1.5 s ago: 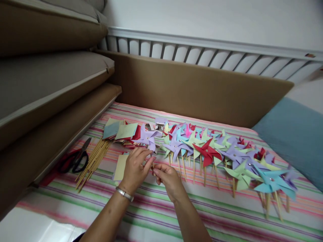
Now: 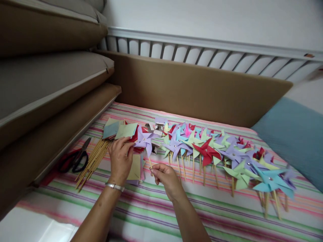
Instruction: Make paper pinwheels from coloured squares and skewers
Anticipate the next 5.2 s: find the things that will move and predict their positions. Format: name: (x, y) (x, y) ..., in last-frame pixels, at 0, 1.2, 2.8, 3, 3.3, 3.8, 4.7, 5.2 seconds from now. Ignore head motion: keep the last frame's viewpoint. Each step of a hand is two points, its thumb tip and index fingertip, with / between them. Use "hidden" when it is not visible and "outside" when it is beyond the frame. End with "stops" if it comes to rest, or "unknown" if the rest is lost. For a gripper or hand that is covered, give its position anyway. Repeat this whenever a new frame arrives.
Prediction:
purple paper pinwheel on a skewer: (144, 141) (267, 188) (227, 164) stops
pale yellow paper square: (133, 168) (133, 168) (133, 168) (133, 168) (133, 168) (130, 167) (143, 163) (173, 212)
left hand: (133, 146)/(136, 143) (160, 210)/(158, 199) (153, 208)/(158, 205) (152, 210)/(157, 207) (147, 206)/(152, 202) (128, 180)/(128, 166) (138, 172)/(139, 164) (161, 216)/(161, 207)
right hand: (152, 169)/(152, 170) (250, 216)/(247, 217) (226, 193)/(221, 195) unknown

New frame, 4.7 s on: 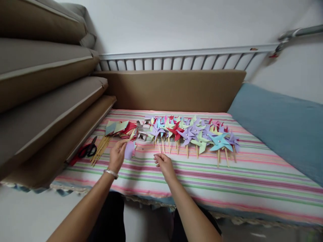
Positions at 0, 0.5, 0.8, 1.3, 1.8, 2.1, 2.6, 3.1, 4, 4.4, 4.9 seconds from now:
pale yellow paper square: (129, 140) (146, 160) (146, 160) (136, 161) (129, 157) (131, 159) (132, 158) (138, 161) (142, 163) (145, 167) (146, 169)
left hand: (126, 144)/(128, 141) (138, 160)/(139, 159) (140, 160)/(144, 158) (136, 160)/(135, 157) (129, 157)/(128, 154) (132, 158)/(132, 155) (133, 159)/(134, 156) (141, 163)/(140, 161) (146, 166)/(144, 160) (144, 168)/(143, 162) (147, 169)/(147, 165)
right hand: (156, 154)/(154, 156) (153, 162)/(155, 165) (154, 163)/(155, 165) (152, 161)/(151, 155) (147, 166)/(145, 158) (141, 172)/(136, 167) (140, 172)/(134, 170) (142, 169)/(141, 169) (147, 166)/(146, 167) (149, 164)/(151, 154) (148, 167)/(149, 158)

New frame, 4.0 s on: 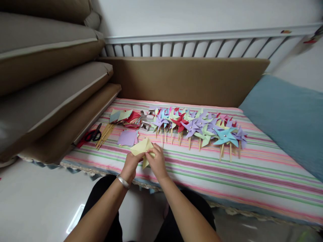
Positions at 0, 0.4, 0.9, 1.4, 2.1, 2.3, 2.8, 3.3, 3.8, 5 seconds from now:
pale yellow paper square: (143, 150) (145, 154) (147, 155) (139, 151) (139, 151) (142, 153) stops
left hand: (146, 153)/(145, 147) (145, 155)/(144, 149) (148, 155)/(147, 152) (139, 151)/(138, 151) (140, 153)/(139, 152) (143, 155)/(142, 155) (145, 156)/(145, 155) (146, 157)/(146, 156) (146, 158)/(145, 156) (143, 152)/(143, 153)
right hand: (147, 153)/(147, 154) (150, 151)/(152, 142) (149, 154)/(150, 146) (150, 153)/(148, 147) (145, 158)/(142, 158) (145, 157)/(144, 157) stops

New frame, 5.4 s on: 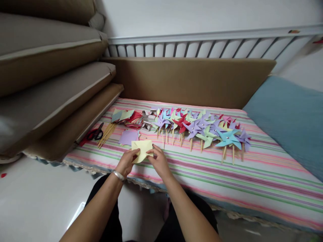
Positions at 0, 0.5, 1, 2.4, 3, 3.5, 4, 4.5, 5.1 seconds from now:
pale yellow paper square: (142, 151) (143, 150) (144, 152) (151, 165) (151, 157) (154, 159) (140, 175) (134, 196) (154, 194)
left hand: (141, 149)/(142, 149) (144, 154)/(143, 149) (145, 153)/(146, 152) (151, 166)/(152, 163) (150, 156)/(151, 155) (154, 159)/(153, 159) (140, 175)/(140, 171) (134, 194)/(136, 187) (154, 200)/(155, 191)
right hand: (149, 157)/(146, 153) (146, 158)/(145, 157) (146, 157)/(146, 158) (151, 165)/(148, 155) (152, 155)/(153, 149) (164, 162)/(167, 152) (154, 202)/(146, 197) (146, 221)/(137, 216) (157, 214)/(155, 213)

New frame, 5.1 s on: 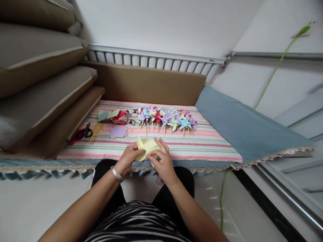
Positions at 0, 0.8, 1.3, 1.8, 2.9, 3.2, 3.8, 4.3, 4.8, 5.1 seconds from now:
pale yellow paper square: (146, 149) (145, 154) (145, 157) (149, 161) (143, 155) (140, 152) (142, 155) (144, 156) stops
left hand: (147, 150)/(146, 149) (147, 154)/(146, 154) (146, 157)/(145, 158) (149, 161)/(147, 161) (143, 153)/(143, 152) (140, 152)/(140, 151) (142, 154)/(141, 154) (146, 156)/(146, 155) stops
right hand: (149, 155)/(148, 156) (148, 156)/(148, 156) (148, 157)/(149, 149) (149, 161)/(147, 146) (148, 151)/(150, 142) (152, 161)/(149, 153) (148, 159)/(147, 160) (148, 156)/(147, 157) (147, 157)/(147, 157) (148, 157)/(148, 147)

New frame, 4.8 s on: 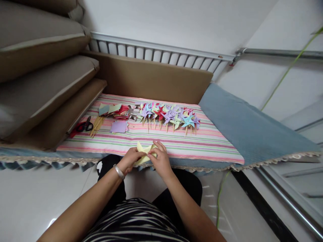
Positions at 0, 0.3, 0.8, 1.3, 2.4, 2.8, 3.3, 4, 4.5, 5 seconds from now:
left hand: (148, 154)/(148, 152) (148, 154)/(149, 153) (149, 158)/(149, 158) (148, 152)/(146, 145) (145, 148)/(145, 149) (149, 152)/(148, 152) (150, 155)/(150, 154) (150, 155)/(150, 155) (146, 152)/(145, 153) (144, 153)/(145, 152)
right hand: (149, 154)/(149, 154) (150, 154)/(150, 144) (151, 156)/(146, 147) (152, 153)/(150, 145) (155, 161)/(150, 157) (152, 155)/(150, 155) (151, 155)/(150, 156) (152, 155)/(150, 156) (156, 151)/(156, 147) (144, 153)/(144, 154)

